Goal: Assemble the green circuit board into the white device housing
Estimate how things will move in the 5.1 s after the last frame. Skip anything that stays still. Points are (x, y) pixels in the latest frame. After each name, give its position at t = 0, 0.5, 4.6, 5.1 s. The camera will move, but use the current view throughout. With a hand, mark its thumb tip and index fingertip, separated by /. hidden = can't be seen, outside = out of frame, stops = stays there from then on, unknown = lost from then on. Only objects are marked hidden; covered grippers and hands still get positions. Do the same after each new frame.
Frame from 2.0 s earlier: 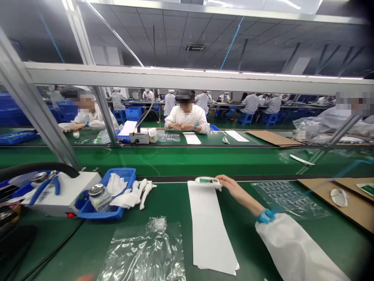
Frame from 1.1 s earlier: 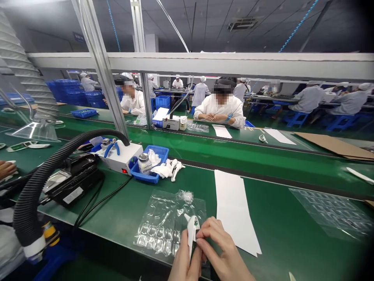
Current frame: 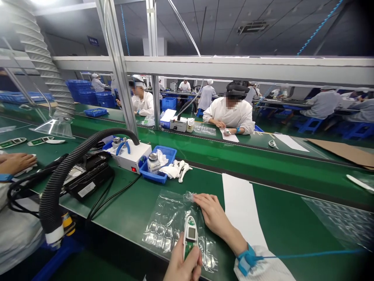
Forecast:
white device housing with green circuit board: (191, 237) (200, 244) hidden hidden
white front cover with buttons: hidden hidden (206, 232) (192, 251)
left hand: (199, 241)/(194, 233) (211, 249)/(209, 240) unknown
right hand: (204, 205)/(193, 199) (208, 200)/(201, 195) (212, 204)/(206, 208) (199, 229)/(200, 239)

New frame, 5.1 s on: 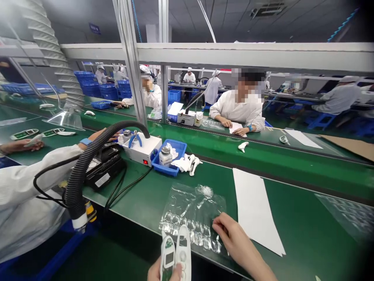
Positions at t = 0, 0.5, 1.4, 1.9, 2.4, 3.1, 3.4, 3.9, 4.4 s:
white device housing with green circuit board: hidden (180, 254) (181, 259) (114, 266) (80, 263) (88, 256) outside outside outside
white front cover with buttons: (208, 240) (195, 257) (197, 262) (132, 255) (95, 249) (107, 250) (125, 269) outside outside
small clear display lens: hidden (214, 235) (197, 241) hidden hidden hidden hidden hidden hidden
right hand: (214, 221)/(215, 229) (214, 230)/(214, 240) (199, 243)/(205, 247) (122, 253)/(124, 260) (97, 229)/(91, 255) (111, 231)/(104, 254) (130, 253)/(118, 264) (154, 270)/outside (157, 279)/(143, 274)

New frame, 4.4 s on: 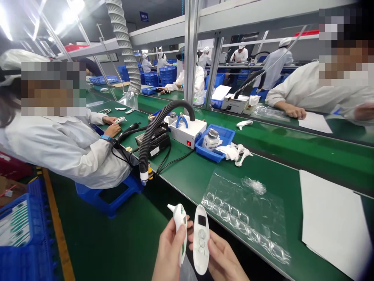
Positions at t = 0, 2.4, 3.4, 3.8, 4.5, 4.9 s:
white device housing with green circuit board: (180, 230) hidden (332, 245) (351, 271) (315, 278) (314, 279)
white front cover with buttons: (201, 239) hidden (340, 248) (356, 274) (318, 279) (317, 280)
right hand: (207, 239)/(193, 230) outside/(373, 274) outside outside (335, 263)/(339, 275) (330, 263)/(334, 274)

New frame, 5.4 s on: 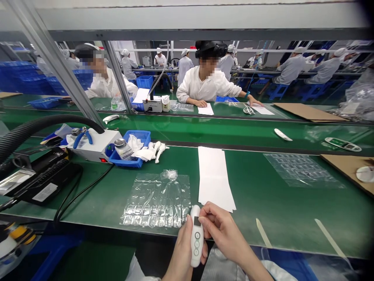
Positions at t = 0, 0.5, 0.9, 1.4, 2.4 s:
white device housing with green circuit board: (195, 237) (193, 236) (197, 244) (194, 248) (179, 215)
white front cover with buttons: (196, 236) (195, 235) (198, 244) (195, 246) (179, 214)
left hand: (188, 212)/(206, 235) (200, 221)/(204, 235) (193, 225)/(204, 244) (189, 228)/(202, 243) (154, 203)/(162, 197)
right hand: (200, 215)/(202, 223) (202, 215)/(202, 218) (198, 217)/(195, 225) (196, 211)/(194, 225) (186, 195)/(185, 192)

